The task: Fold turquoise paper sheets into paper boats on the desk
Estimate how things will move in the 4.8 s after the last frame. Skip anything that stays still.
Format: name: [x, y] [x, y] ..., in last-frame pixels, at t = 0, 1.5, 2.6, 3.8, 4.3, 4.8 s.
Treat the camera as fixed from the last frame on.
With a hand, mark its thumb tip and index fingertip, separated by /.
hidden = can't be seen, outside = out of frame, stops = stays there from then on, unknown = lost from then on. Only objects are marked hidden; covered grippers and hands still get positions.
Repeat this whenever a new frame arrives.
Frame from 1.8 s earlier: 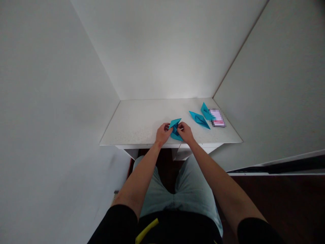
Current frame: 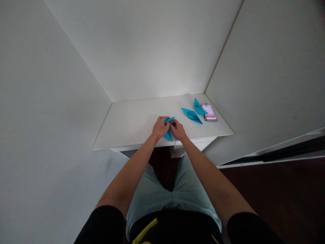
turquoise origami paper: [169, 127] [171, 123] [170, 120] [162, 124] stops
left hand: [168, 122]/[170, 118] [167, 123]/[168, 118] [162, 118]/[162, 119] [154, 126]/[154, 128] stops
right hand: [169, 125]/[171, 125] [179, 118]/[175, 120] [168, 125]/[172, 123] [168, 128]/[169, 126] [165, 125]/[167, 123] [166, 122]/[166, 122]

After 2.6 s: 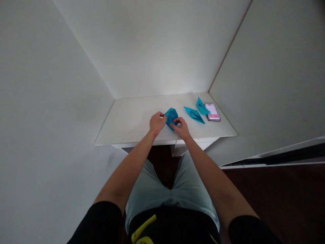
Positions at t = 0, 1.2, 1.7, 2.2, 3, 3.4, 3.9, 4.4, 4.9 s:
turquoise origami paper: [172, 119] [163, 123] [164, 125] [163, 125] [165, 122] [169, 124] [164, 126] stops
left hand: [164, 116]/[164, 117] [156, 124]/[155, 126] [156, 126]/[156, 126] [155, 125]/[156, 126] [154, 121]/[152, 121] [152, 120]/[151, 120] [144, 122]/[141, 117] [162, 133]/[159, 124] [166, 125]/[165, 118]
right hand: [169, 124]/[174, 122] [170, 127]/[171, 125] [167, 124]/[169, 121] [168, 120]/[168, 121] [179, 121]/[178, 119] unknown

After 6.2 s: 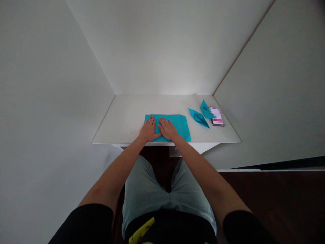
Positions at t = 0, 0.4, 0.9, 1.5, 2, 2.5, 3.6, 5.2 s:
turquoise origami paper: [166, 127] [167, 128] [166, 128] [167, 128] [134, 119] [119, 123] [118, 123] [121, 125]
turquoise origami paper: [199, 118] [199, 118] [199, 118] [199, 118] [199, 118] [199, 118] [199, 116] [191, 118]
left hand: [161, 132]/[155, 119] [164, 133]/[155, 119] [164, 135]/[155, 118] [162, 129]/[155, 119] [135, 123]/[121, 121] [132, 127]/[123, 123] [133, 127]/[124, 123] unknown
right hand: [159, 125]/[159, 119] [175, 121]/[180, 114] [165, 123]/[170, 117] [180, 129]/[181, 122] [180, 128]/[181, 122] [185, 126]/[186, 120] [191, 125]/[193, 118] [191, 123]/[189, 120]

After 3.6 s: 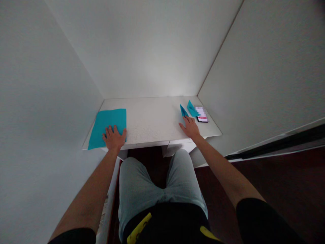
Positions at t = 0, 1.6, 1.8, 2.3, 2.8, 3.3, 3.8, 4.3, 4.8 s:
turquoise origami paper: [185, 115] [179, 117] [170, 120] [161, 125] [160, 124] [156, 123] [163, 127] [168, 125] [168, 124]
right hand: [179, 124]/[181, 117] [179, 121]/[178, 119] [175, 121]/[170, 122] [161, 131]/[162, 126] [164, 131]/[164, 128] [164, 129]/[166, 130] [173, 121]/[173, 121] [179, 119]/[179, 119] [179, 118]/[179, 119]

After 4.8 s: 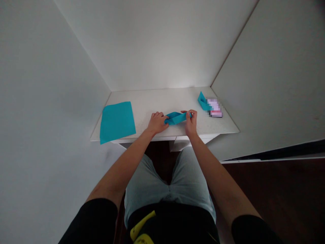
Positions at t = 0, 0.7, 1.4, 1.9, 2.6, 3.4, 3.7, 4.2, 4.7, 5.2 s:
turquoise origami paper: [176, 118] [177, 117] [169, 117] [165, 118] [170, 115] [167, 122] [173, 125] [170, 126] stops
left hand: [167, 123]/[168, 119] [166, 116]/[167, 117] [156, 108]/[157, 109] [152, 114]/[153, 115] [166, 124]/[159, 114] [163, 123]/[162, 116] [165, 127]/[165, 119] [163, 127]/[163, 117] [164, 120]/[160, 115] [161, 119]/[160, 118]
right hand: [188, 112]/[188, 113] [190, 112]/[190, 113] [185, 112]/[186, 114] [177, 119]/[181, 111] [182, 114]/[182, 112] [171, 119]/[172, 118] [164, 122]/[164, 119] [164, 125]/[163, 122] [166, 117]/[166, 117] [171, 102]/[172, 105]

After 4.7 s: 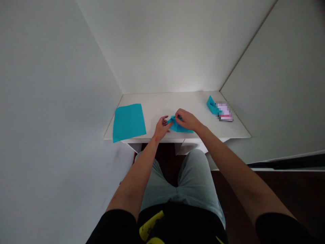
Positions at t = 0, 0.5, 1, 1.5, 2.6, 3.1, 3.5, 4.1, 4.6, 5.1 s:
left hand: [173, 123]/[169, 117] [170, 121]/[169, 120] [169, 118]/[167, 121] [168, 118]/[166, 122] [169, 125]/[168, 118] [169, 128]/[164, 118] [170, 128]/[164, 118] [170, 121]/[161, 113] stops
right hand: [176, 119]/[176, 120] [181, 105]/[182, 108] [192, 109]/[194, 112] [196, 109]/[198, 111] [174, 129]/[173, 122] [173, 123]/[174, 117] [178, 117]/[184, 110] [179, 117]/[186, 110] [170, 122]/[172, 116] [189, 122]/[193, 115]

